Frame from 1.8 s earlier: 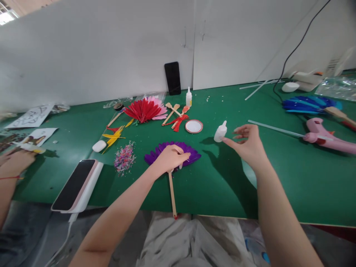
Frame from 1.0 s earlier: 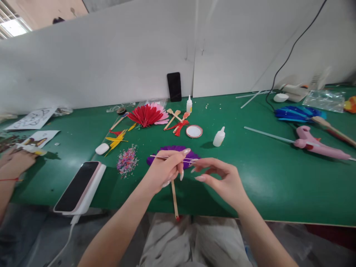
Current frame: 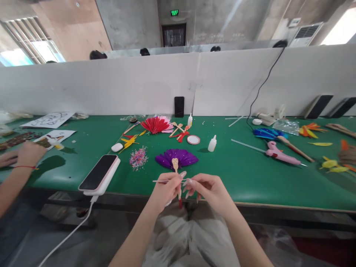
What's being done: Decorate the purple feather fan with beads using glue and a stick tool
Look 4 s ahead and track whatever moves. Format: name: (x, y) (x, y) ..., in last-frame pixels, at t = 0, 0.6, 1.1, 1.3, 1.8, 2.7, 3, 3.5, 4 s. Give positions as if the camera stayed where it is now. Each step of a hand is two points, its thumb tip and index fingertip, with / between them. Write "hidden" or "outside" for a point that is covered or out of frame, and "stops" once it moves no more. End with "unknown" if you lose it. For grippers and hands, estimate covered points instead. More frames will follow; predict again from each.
purple feather fan with wooden handle: (176, 161) (176, 161) (178, 157) (180, 148) (199, 144) (193, 158) (187, 163) (183, 165) (183, 166)
pink tweezers: (169, 181) (138, 200) (141, 187) (141, 183) (154, 171) (163, 160) stops
left hand: (183, 175)/(177, 191) (145, 187)/(148, 202) unknown
right hand: (188, 182)/(186, 188) (186, 180)/(188, 187) (179, 170)/(182, 175) (184, 164)/(189, 174) (205, 158)/(204, 172) (202, 170)/(202, 185) (198, 174)/(200, 191) (196, 177)/(198, 195) (196, 178)/(199, 196)

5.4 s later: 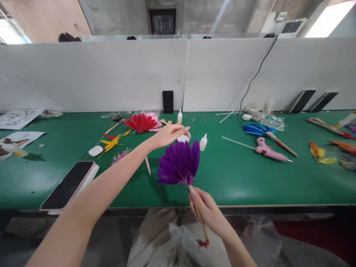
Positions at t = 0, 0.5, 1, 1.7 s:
purple feather fan with wooden handle: (180, 165) (222, 154) (231, 151) (221, 129)
left hand: (189, 130)/(190, 138) (170, 143)/(172, 151) (176, 173)/(177, 180) (174, 173)/(175, 180)
right hand: (190, 188)/(193, 205) (218, 180)/(228, 194) (231, 166)/(237, 177) (220, 139)/(223, 145)

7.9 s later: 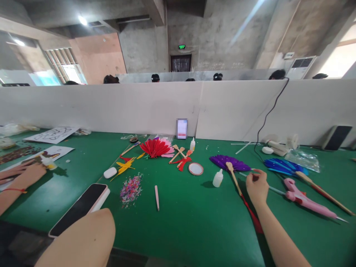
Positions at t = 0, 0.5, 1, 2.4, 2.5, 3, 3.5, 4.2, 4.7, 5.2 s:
pink tweezers: (157, 197) (157, 197) (157, 197) (178, 179) (178, 180) (178, 180) (182, 187) (179, 183) (177, 180) (167, 172)
right hand: (250, 174)/(254, 170) (250, 174)/(254, 171) (256, 170)/(263, 168) (181, 187)/(181, 193) (181, 188)/(180, 193) (181, 190)/(179, 197) (181, 200)/(180, 208) (178, 193)/(179, 200) (179, 190)/(180, 197) (181, 188)/(181, 194)

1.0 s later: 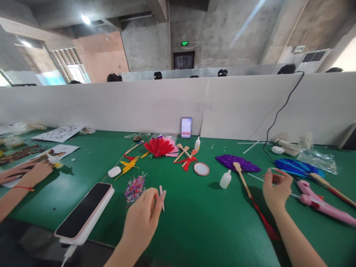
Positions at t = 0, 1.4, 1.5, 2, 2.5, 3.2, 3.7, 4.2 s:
pink tweezers: (162, 198) (183, 179) (183, 180) (184, 180) (187, 188) (184, 183) (182, 180) (172, 172)
right hand: (268, 171)/(275, 170) (187, 189)/(187, 194) (187, 189)/(186, 194) (187, 191)/(185, 198) (188, 203)/(187, 211) (184, 195)/(186, 202) (185, 192)/(186, 199) (187, 189)/(187, 196)

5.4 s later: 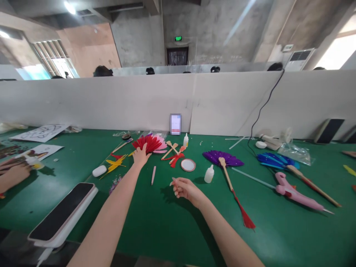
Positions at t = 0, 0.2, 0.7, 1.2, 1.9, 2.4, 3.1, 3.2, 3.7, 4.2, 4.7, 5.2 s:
red feather fan head: (147, 143) (146, 142) (135, 143) (137, 141) (123, 138) (134, 138) (149, 138) (144, 135) (140, 137) (138, 139) (138, 134) (139, 133)
left hand: (151, 153)/(146, 143) (148, 152)/(144, 143) (138, 150)/(134, 145) (142, 147)/(140, 146) (136, 144)/(136, 144) unknown

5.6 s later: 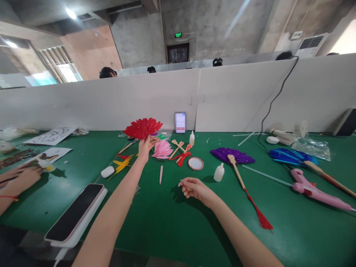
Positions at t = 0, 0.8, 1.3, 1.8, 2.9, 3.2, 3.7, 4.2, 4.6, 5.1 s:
red feather fan head: (143, 129) (148, 131) (156, 138) (186, 166) (179, 167) (177, 164) (165, 159) (169, 156) (177, 161) (177, 163)
left hand: (151, 136)/(153, 138) (153, 141)/(152, 142) (163, 147)/(165, 150) (189, 183)/(189, 187) (187, 179)/(182, 170) (181, 171)/(180, 167) (171, 165)/(173, 165) (177, 165)/(177, 166) (182, 172)/(182, 172) (179, 171)/(180, 172)
right hand: (182, 181)/(181, 186) (182, 181)/(181, 186) (182, 182)/(180, 187) (194, 168)/(190, 174) (188, 172)/(190, 175) (185, 167)/(188, 173) (180, 155)/(183, 166) (192, 153)/(193, 152) (179, 160)/(183, 159) (182, 157)/(184, 153)

